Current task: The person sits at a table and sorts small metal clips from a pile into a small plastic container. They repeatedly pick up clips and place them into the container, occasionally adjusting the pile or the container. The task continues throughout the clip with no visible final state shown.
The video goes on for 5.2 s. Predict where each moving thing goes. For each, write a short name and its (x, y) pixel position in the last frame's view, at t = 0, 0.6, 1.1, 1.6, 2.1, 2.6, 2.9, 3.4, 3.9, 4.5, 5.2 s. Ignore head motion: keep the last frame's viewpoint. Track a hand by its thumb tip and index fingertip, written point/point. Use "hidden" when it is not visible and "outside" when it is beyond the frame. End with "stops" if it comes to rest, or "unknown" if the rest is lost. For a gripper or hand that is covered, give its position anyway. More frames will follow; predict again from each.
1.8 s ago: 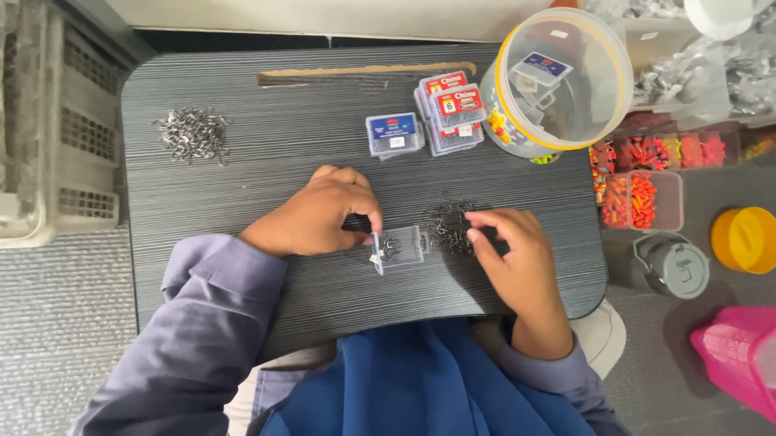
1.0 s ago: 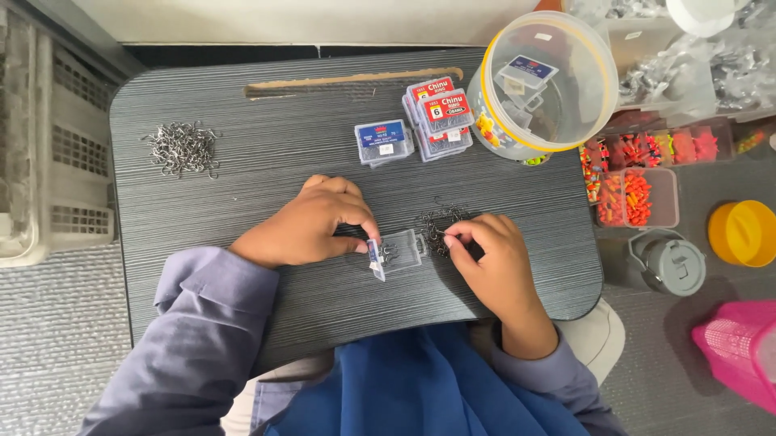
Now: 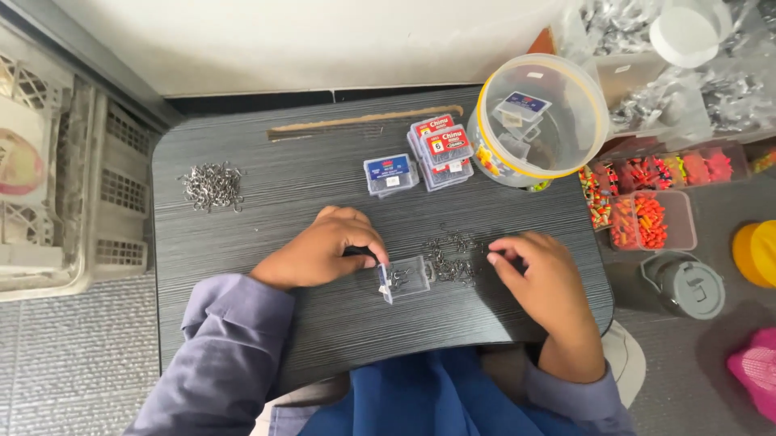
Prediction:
small dark metal hooks: hidden hidden (465, 258) (465, 252) (469, 260) (480, 257) (478, 256) (478, 257) (476, 306) (469, 311) (498, 271)
left hand: (377, 265)/(386, 263) (380, 251)/(392, 251) (439, 285)/(457, 280) (463, 275)/(465, 244) (468, 264)/(469, 257) (474, 285)/(474, 278) (420, 288)/(418, 282) (419, 280)/(414, 285) (479, 314)/(472, 299) (462, 313)/(457, 305) (402, 261)/(396, 266)
right hand: (492, 259)/(490, 247) (464, 270)/(464, 263) (470, 262)/(468, 260) (476, 261)/(472, 255) (474, 262)/(468, 257) (488, 255)/(481, 252) (487, 256)/(480, 252) (485, 258)/(480, 253) (472, 309)/(475, 308) (476, 309)/(482, 306) (505, 277)/(502, 271)

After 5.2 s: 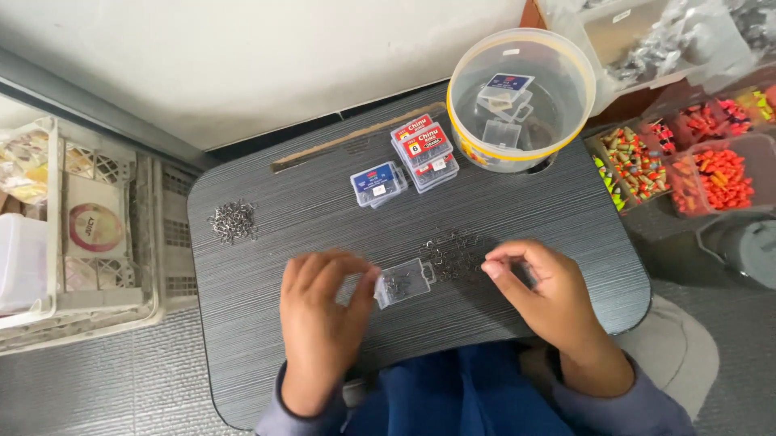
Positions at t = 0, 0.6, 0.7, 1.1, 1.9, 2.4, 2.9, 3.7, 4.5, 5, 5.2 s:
left hand: (373, 264)/(367, 270) (344, 220)/(350, 229) (349, 223)/(353, 231) (404, 233)/(406, 232) (398, 240)/(397, 258) (395, 238)/(391, 262) (395, 238)/(388, 264) (394, 245)/(384, 267) stops
right hand: (491, 267)/(488, 261) (605, 356)/(560, 322) (583, 318)/(555, 287) (495, 258)/(486, 243) (479, 246)/(486, 242) (476, 259)/(472, 245) (470, 266)/(474, 259) (421, 276)/(419, 269) (475, 262)/(476, 252) (462, 258)/(465, 252) (456, 261)/(453, 251)

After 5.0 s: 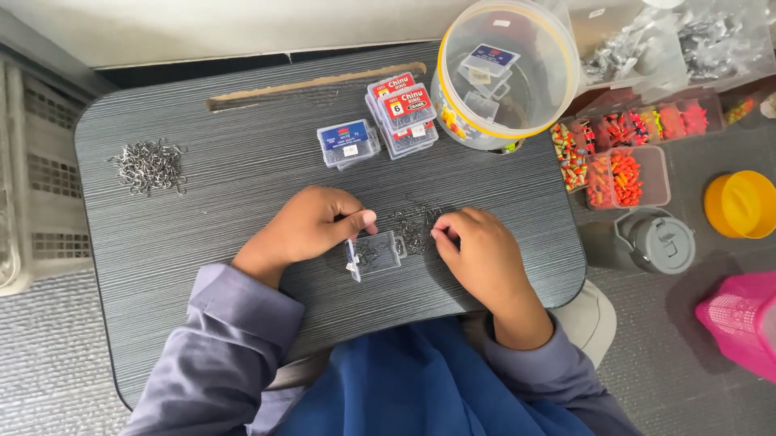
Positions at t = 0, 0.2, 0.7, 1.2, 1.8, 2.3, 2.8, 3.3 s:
left hand: (376, 212)/(358, 239) (376, 212)/(358, 239) (376, 214)/(357, 239) (379, 224)/(378, 223) (373, 235)/(377, 231) (370, 232)/(378, 227) (374, 236)/(377, 233) (374, 229)/(378, 222)
right hand: (435, 233)/(439, 227) (430, 235)/(427, 225) (426, 232)/(428, 228) (406, 237)/(408, 236) (387, 235)/(391, 233) (401, 234)/(399, 226) (388, 241)/(386, 237) (406, 257)/(397, 253)

